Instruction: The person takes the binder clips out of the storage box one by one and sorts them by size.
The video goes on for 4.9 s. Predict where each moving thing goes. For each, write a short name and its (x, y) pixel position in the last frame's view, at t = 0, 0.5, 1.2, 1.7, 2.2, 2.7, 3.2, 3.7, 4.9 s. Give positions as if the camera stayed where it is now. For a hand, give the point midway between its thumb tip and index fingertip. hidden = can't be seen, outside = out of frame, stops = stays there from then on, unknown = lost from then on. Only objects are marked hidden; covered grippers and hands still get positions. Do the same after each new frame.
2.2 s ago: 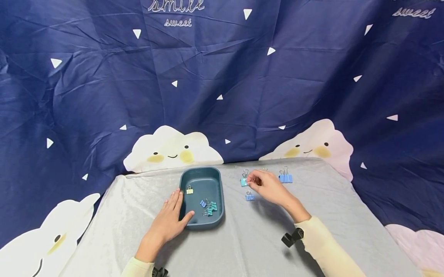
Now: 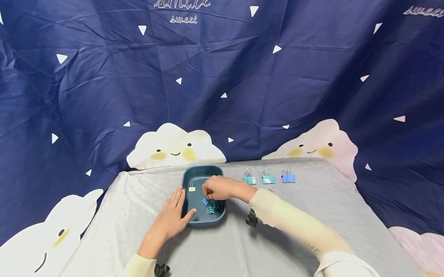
medium teal binder clip: (216, 205) (216, 205) (214, 203) (214, 203) (214, 201) (213, 200) (213, 198) (216, 194) (229, 183)
right hand: (214, 196) (220, 202) (219, 201) (217, 201) (219, 199) (218, 196) (219, 195) (221, 191) (235, 181)

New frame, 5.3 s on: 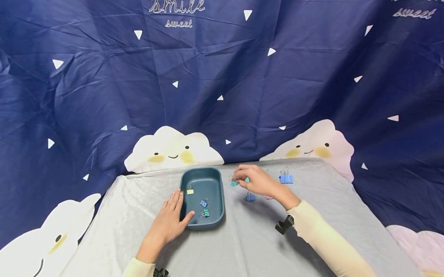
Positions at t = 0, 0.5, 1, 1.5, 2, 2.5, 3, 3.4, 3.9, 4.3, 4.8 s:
medium teal binder clip: (234, 183) (245, 181) (256, 180) (268, 180) (279, 180) (285, 183) (289, 189) (290, 192) stops
right hand: (240, 181) (251, 179) (262, 177) (274, 178) (285, 178) (292, 183) (297, 187) (298, 189) stops

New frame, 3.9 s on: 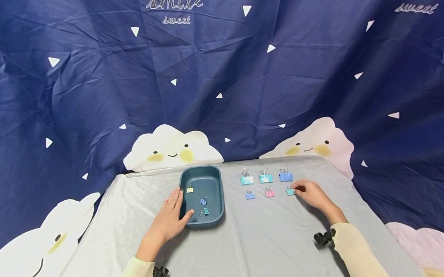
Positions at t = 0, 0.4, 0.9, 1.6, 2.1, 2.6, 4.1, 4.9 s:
right hand: (298, 190) (298, 191) (298, 190) (299, 184) (285, 179) (269, 177) (214, 178) (197, 181)

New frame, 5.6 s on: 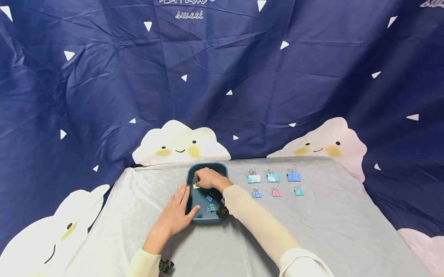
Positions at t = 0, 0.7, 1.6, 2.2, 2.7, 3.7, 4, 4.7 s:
small yellow binder clip: (196, 186) (200, 184) (202, 180) (206, 177) (214, 180) (236, 186) (245, 188) (256, 199)
right hand: (201, 182) (207, 183) (207, 178) (211, 175) (219, 178) (241, 183) (249, 187) (261, 198)

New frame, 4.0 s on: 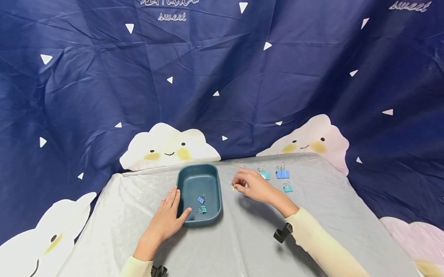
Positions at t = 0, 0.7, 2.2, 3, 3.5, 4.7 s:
small yellow binder clip: (234, 188) (246, 198) (251, 209) stops
right hand: (238, 186) (251, 196) (256, 208) (256, 207) (255, 203) (223, 188)

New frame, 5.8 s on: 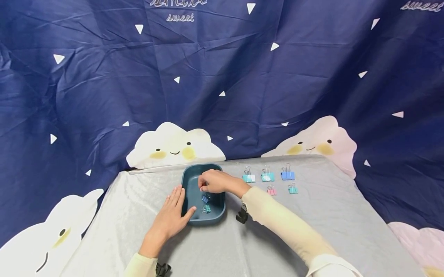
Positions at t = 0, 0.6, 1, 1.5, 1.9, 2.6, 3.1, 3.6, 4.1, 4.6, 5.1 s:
small blue binder clip: (205, 199) (205, 199) (206, 200) (206, 198) (206, 196) (208, 194) (212, 191) (224, 190) (238, 188) (253, 188) (266, 194)
right hand: (206, 190) (208, 195) (212, 198) (212, 195) (211, 195) (212, 195) (217, 189) (227, 189) (242, 187) (257, 188) (271, 193)

